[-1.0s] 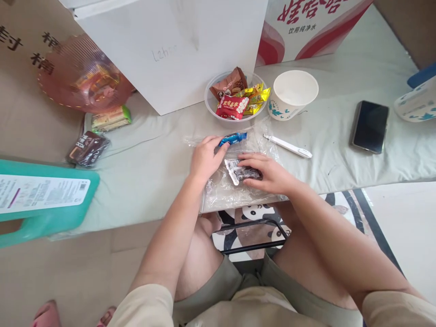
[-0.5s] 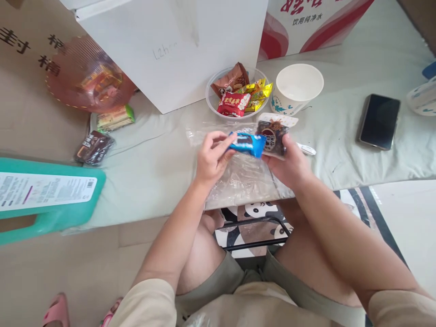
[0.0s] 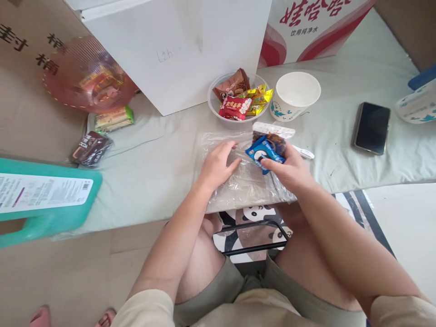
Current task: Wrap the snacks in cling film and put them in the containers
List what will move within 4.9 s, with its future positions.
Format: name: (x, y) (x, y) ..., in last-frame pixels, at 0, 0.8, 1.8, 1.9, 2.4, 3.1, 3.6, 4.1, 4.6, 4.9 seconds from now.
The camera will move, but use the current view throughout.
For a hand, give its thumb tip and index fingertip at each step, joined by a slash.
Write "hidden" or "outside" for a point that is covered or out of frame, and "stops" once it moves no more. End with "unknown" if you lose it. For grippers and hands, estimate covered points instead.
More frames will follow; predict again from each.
blue snack packet: (263, 153) (223, 110) stops
dark snack packet with white edge: (274, 139) (236, 96) (235, 102) stops
clear cling film sheet: (244, 175) (244, 175) (231, 169) (233, 166) (232, 169) (240, 165) (245, 171) (251, 172) (242, 171) (241, 168)
left hand: (239, 159)/(240, 145) (239, 162)/(242, 159) (202, 140)/(195, 134) (199, 137)/(191, 138) (174, 146)/(180, 148) (187, 134)/(175, 132) (206, 149)/(194, 135) (200, 161)/(194, 151) (199, 149)/(189, 151) (197, 146)/(185, 151)
right hand: (257, 161)/(262, 143) (228, 107)/(227, 95) (251, 173)/(242, 165) (258, 166)/(252, 156) (255, 151)/(265, 127) (282, 134)/(290, 127) (285, 144)/(293, 147) (285, 162)/(291, 169) (284, 166)/(282, 168) (295, 169)/(280, 163)

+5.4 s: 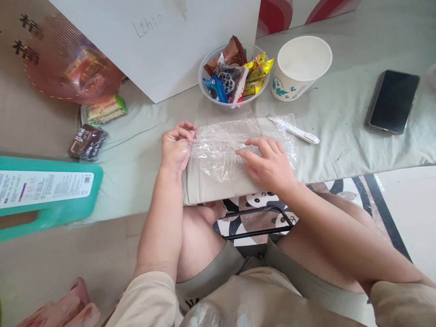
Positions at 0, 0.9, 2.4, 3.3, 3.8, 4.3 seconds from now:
clear cling film sheet: (232, 151) (236, 157) (240, 149) (243, 141) (239, 140) (246, 150)
left hand: (200, 134)/(188, 141) (201, 139)/(188, 142) (194, 125)/(202, 120) (241, 152)/(239, 138) (227, 151)/(237, 147) (230, 132)/(209, 115)
right hand: (251, 158)/(236, 154) (242, 164)/(248, 168) (262, 137)/(268, 143) (249, 159)/(255, 162) (261, 142)/(250, 138) (260, 147)/(252, 146)

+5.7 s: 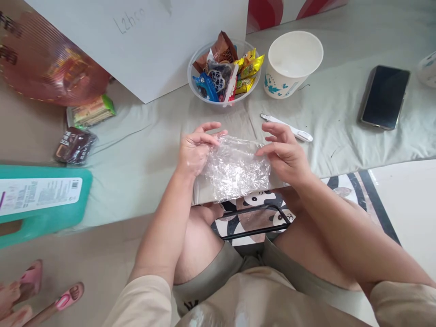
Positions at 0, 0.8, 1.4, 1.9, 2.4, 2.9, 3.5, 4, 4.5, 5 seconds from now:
clear cling film sheet: (234, 168) (235, 166) (238, 156) (234, 149) (239, 147) (241, 152) (246, 166) (252, 146) (244, 154) (243, 137)
left hand: (226, 145)/(217, 146) (225, 142)/(223, 136) (218, 140)/(216, 125) (216, 137)/(211, 119) (220, 143)/(222, 140) (219, 141)/(220, 147) (234, 152)/(233, 123) (246, 147)/(241, 144) (243, 153)/(235, 148) (236, 138)/(233, 138)
right hand: (263, 151)/(253, 155) (254, 145)/(255, 145) (254, 144)/(262, 115) (252, 144)/(253, 141) (254, 142)/(257, 137) (258, 144)/(259, 153) (244, 173)/(248, 173) (252, 147)/(250, 139) (246, 154)/(248, 146) (282, 105)/(287, 99)

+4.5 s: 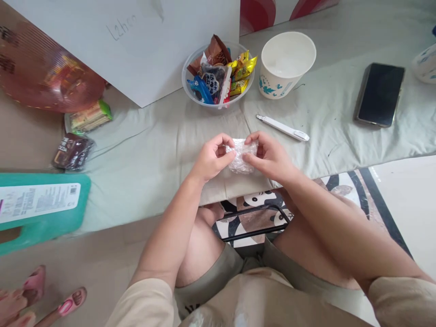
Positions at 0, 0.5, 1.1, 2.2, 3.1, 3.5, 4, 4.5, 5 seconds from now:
clear cling film sheet: (240, 155) (237, 139) (284, 50) (285, 63) stops
green-edged cracker packet: (91, 117) (91, 117) (91, 117) (91, 117) (88, 122) (87, 125) (180, 138) (255, 125) (236, 126)
clear cling film sheet: hidden hidden hidden hidden (88, 122) (87, 125) (186, 138) (254, 127) (236, 127)
left hand: (239, 155)/(232, 150) (232, 140)/(229, 140) (264, 55)/(285, 33) (250, 58)/(271, 60) (100, 147)/(105, 157) (99, 148)/(103, 159) (122, 133)/(127, 150) (236, 122)/(238, 126) (238, 133)/(229, 120)
right hand: (242, 155)/(245, 148) (276, 106)/(281, 100) (346, 70)/(337, 79) (339, 65)/(334, 78) (106, 130)/(105, 110) (96, 133)/(103, 117) (191, 155)/(196, 136) (257, 150)/(240, 144) (277, 131)/(276, 116)

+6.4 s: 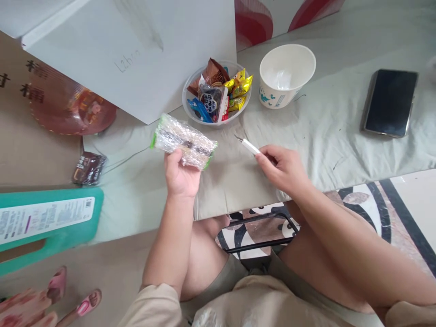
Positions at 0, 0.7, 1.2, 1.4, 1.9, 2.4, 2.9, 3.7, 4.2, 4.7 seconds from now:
green-edged cracker packet: (184, 143) (233, 156) (237, 159) (240, 154) (240, 155) (234, 155) (234, 159) (236, 158) (237, 159) (234, 161)
clear cling film sheet: (184, 143) (233, 156) (237, 159) (236, 155) (235, 156) (237, 156) (242, 159) (242, 163) (239, 162) (235, 166)
white utility knife: (258, 152) (288, 137) stops
left hand: (183, 146)/(184, 145) (229, 160)/(222, 140) (214, 154)/(217, 155) (192, 152)/(190, 153) (199, 147)/(196, 148) (205, 154)/(204, 153) (207, 162)/(209, 156) (214, 167)/(218, 167) (220, 166)/(223, 168) (219, 178)/(219, 182)
right hand: (254, 157)/(254, 164) (254, 159)/(243, 145) (262, 158)/(255, 164) (285, 147)/(276, 152) (272, 152)/(268, 143) (278, 157)/(275, 159) (273, 177)/(255, 176) (249, 184)/(247, 176) (245, 174)/(247, 178) (250, 180)/(249, 182)

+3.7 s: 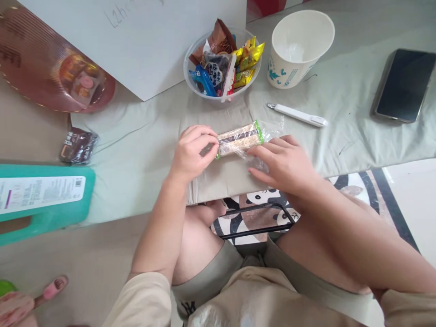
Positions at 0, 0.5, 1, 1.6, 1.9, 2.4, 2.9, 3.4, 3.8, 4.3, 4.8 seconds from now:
green-edged cracker packet: (238, 139) (239, 139) (236, 140) (240, 155) (241, 156) (240, 156) (244, 155) (241, 162) (258, 113) (225, 27) (216, 54)
clear cling film sheet: (244, 145) (241, 144) (237, 147) (241, 166) (241, 175) (234, 156) (244, 157) stops
left hand: (215, 146)/(219, 147) (222, 145)/(225, 148) (221, 155)/(220, 161) (223, 183)/(223, 186) (221, 175)/(228, 149) (197, 127)/(201, 123) (236, 137)/(241, 135) (209, 125)/(227, 127) (216, 126)/(232, 133) (220, 130)/(234, 135) (221, 133)/(233, 136)
right hand: (252, 165)/(250, 157) (248, 154)/(249, 159) (253, 160)/(252, 163) (259, 177)/(255, 180) (271, 161)/(257, 156) (268, 141)/(259, 134) (239, 166)/(230, 150) (242, 166)/(238, 152) (250, 130)/(254, 103) (212, 55)/(225, 22) (211, 71)/(205, 39)

